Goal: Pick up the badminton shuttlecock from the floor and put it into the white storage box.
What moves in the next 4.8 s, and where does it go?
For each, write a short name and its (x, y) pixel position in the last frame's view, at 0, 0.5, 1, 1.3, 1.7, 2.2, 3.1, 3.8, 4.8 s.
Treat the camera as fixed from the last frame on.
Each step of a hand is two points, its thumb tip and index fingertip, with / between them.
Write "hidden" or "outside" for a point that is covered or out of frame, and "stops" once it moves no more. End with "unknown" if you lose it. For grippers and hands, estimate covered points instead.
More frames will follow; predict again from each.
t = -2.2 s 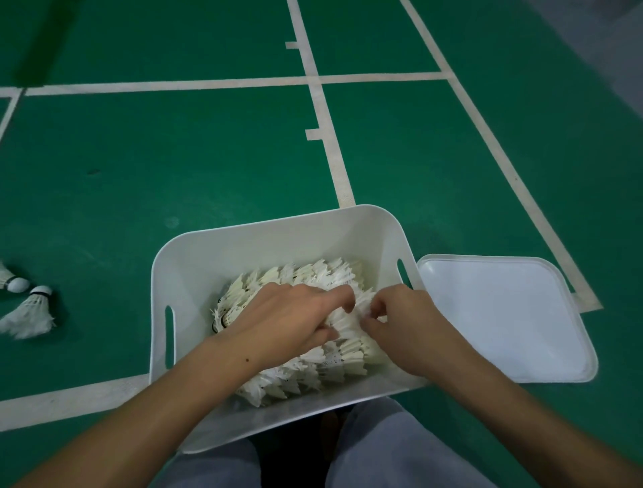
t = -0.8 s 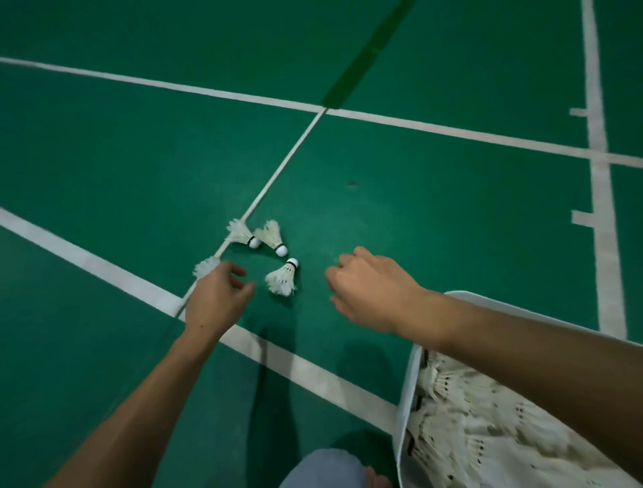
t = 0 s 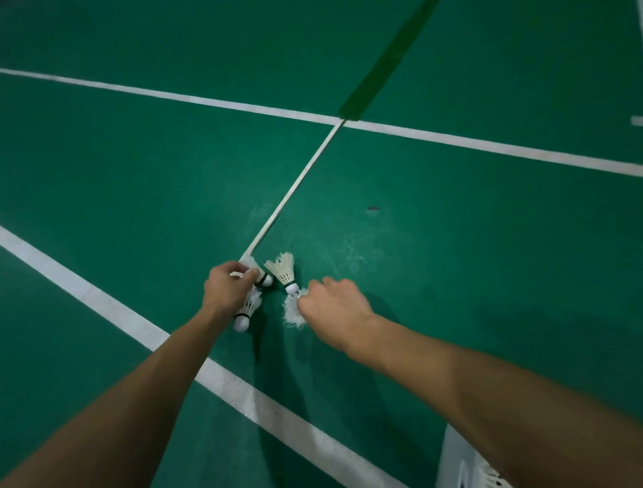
white feather shuttlecock: (295, 307) (382, 296) outside (532, 455) (488, 435) hidden hidden hidden hidden
frayed white feather shuttlecock: (256, 272) (324, 266) (562, 410) (540, 391) (547, 396) (577, 468) hidden hidden hidden
white feather shuttlecock: (248, 307) (296, 359) outside outside outside outside outside outside (590, 479)
left hand: (257, 268)/(249, 275) (328, 290)/(317, 289) outside (608, 475)/(560, 450) (606, 462)/(568, 439) outside (636, 468)/(575, 466) outside outside
right hand: (328, 310)/(315, 306) (382, 312)/(391, 305) outside (567, 476)/outside (503, 439)/(503, 455) outside/(638, 485) (549, 478)/(542, 479) outside outside

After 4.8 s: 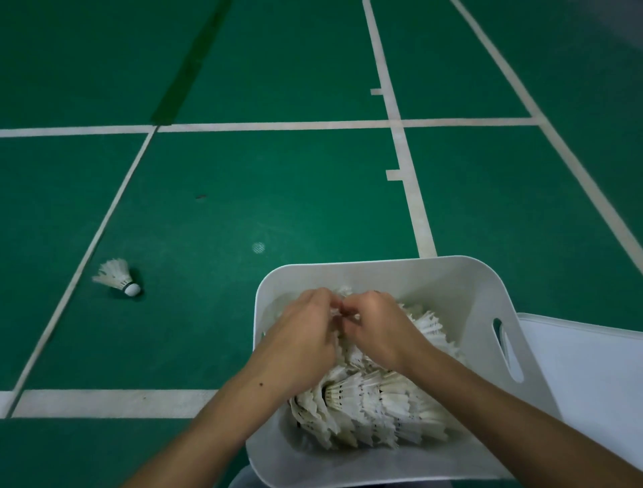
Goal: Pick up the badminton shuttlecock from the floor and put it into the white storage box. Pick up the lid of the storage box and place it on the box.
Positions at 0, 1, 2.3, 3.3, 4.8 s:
white shuttlecock with green band: (118, 278) (101, 288) (386, 302) (352, 307) hidden
white storage box lid: (590, 382) (590, 382) (590, 382) (590, 382) (615, 407)
left hand: (329, 323)/(345, 303) (125, 279)/(107, 312) (342, 333)/(320, 302) (343, 315)/(329, 287) (613, 416)/(524, 361)
right hand: (345, 319)/(338, 326) (204, 259)/(207, 256) (398, 305)/(407, 315) (358, 309)/(362, 299) outside

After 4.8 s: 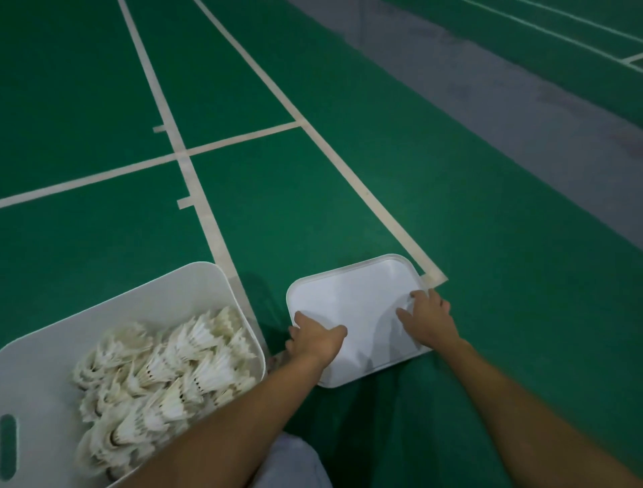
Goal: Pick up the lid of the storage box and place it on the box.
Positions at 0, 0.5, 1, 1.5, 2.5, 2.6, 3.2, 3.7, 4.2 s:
white storage box lid: (360, 319) (324, 200) (62, 220) (134, 364) (167, 368) (168, 367) (168, 374) (174, 367) (163, 371)
left hand: (344, 328)/(300, 316) (260, 202)/(207, 189) outside outside (14, 368)/outside (4, 360)/outside (3, 384)/outside (1, 347)/(4, 360) (95, 386)/(71, 344)
right hand: (399, 311)/(414, 299) (407, 190)/(434, 164) (195, 166)/(202, 173) (211, 353)/(205, 318) (192, 303)/(205, 264) (185, 296)/(198, 260) (185, 279)/(201, 258) (185, 275)/(203, 262) (159, 367)/(156, 324)

